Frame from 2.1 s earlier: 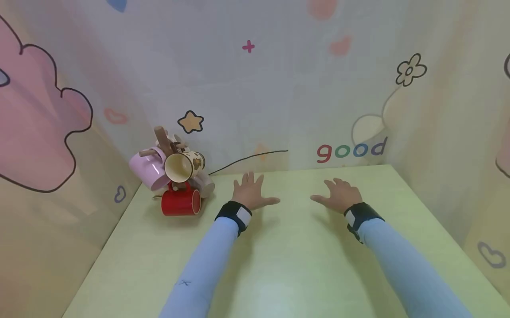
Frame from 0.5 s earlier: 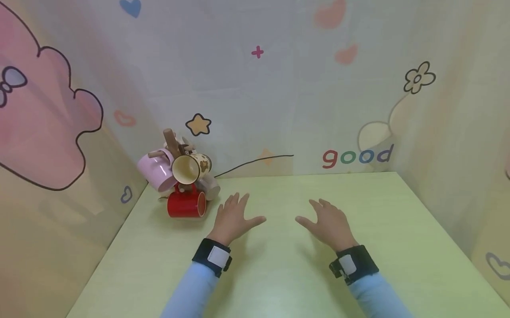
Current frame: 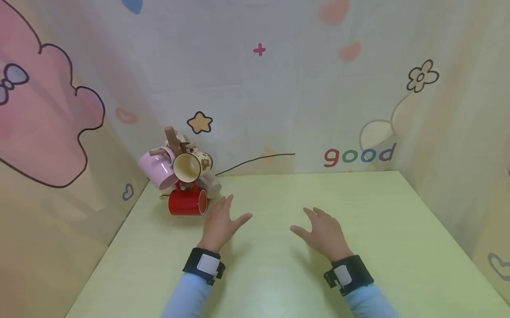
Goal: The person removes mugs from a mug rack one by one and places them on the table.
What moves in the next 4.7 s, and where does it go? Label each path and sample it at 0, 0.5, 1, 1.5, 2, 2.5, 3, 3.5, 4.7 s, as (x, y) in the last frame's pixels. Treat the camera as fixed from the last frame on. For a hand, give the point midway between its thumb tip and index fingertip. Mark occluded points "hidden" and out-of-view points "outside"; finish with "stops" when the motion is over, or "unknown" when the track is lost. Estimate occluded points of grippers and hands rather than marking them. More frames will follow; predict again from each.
cream patterned mug with brown rim: (192, 165) (192, 165) (192, 165) (192, 165) (192, 166) (192, 166) (193, 165) (203, 162) (264, 193)
left hand: (246, 202) (234, 199) (221, 184) (209, 174) (202, 170) (198, 165) (198, 164) (208, 162) (267, 191)

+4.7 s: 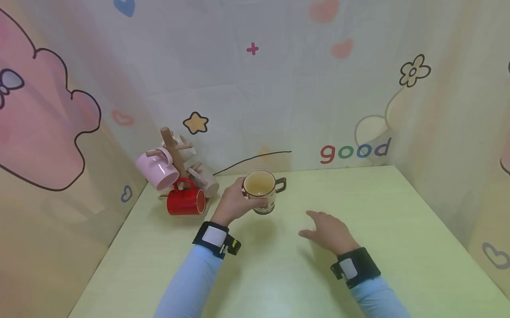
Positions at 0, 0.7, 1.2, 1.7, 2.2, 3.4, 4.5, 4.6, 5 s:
cream patterned mug with brown rim: (261, 191) (278, 219) (281, 229) (284, 228) (302, 215) (352, 192) (380, 192) stops
left hand: (264, 188) (279, 214) (283, 223) (284, 218) (271, 207) unknown
right hand: (304, 220) (298, 224) (296, 234) (299, 231) (313, 219) (356, 204) (384, 204) stops

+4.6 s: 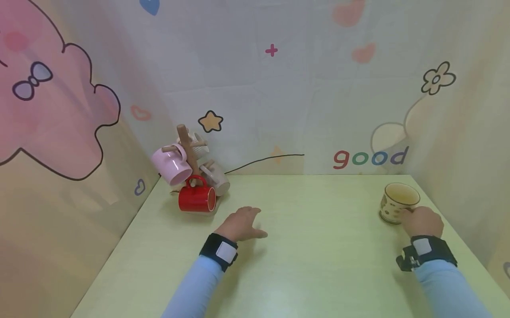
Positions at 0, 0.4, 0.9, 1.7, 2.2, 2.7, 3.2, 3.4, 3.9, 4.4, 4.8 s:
right hand: (401, 215) (402, 216) (402, 213) (366, 203) (325, 217) (316, 228) (316, 230) (316, 231) stops

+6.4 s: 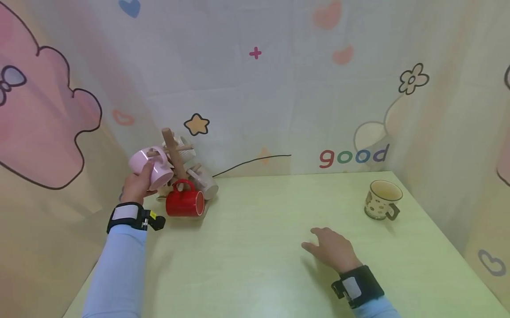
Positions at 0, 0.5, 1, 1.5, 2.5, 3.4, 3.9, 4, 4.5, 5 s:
pink mug: (152, 168) (140, 169) (134, 169) (152, 174) (190, 176) (237, 199) (269, 213) (273, 216) (283, 220) (283, 221)
left hand: (160, 166) (149, 165) (142, 168) (157, 170) (197, 174) (242, 195) (269, 210) (273, 212) (283, 217) (284, 219)

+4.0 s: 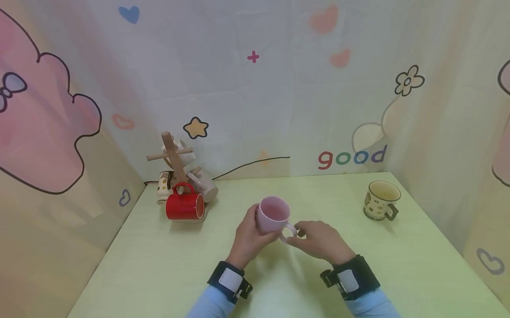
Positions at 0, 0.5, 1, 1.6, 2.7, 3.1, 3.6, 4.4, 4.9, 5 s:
pink mug: (273, 216) (283, 221) (283, 222) (285, 222) (321, 206) (336, 200) (344, 198) (352, 200) stops
left hand: (273, 214) (283, 219) (283, 220) (285, 221) (257, 231) stops
right hand: (291, 233) (292, 233) (293, 236) (298, 235) (330, 216) (342, 209) (349, 205) (357, 207) stops

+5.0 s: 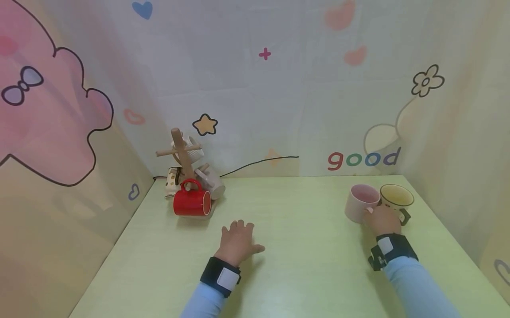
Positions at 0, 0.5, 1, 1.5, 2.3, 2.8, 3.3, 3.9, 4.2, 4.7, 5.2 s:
left hand: (261, 233) (256, 229) (251, 227) (247, 226) (224, 205) (192, 185) (174, 160) (176, 160) (176, 160) (180, 164) (187, 166)
right hand: (367, 210) (366, 214) (363, 222) (361, 225) (338, 229) (321, 235) (318, 238) (318, 240) stops

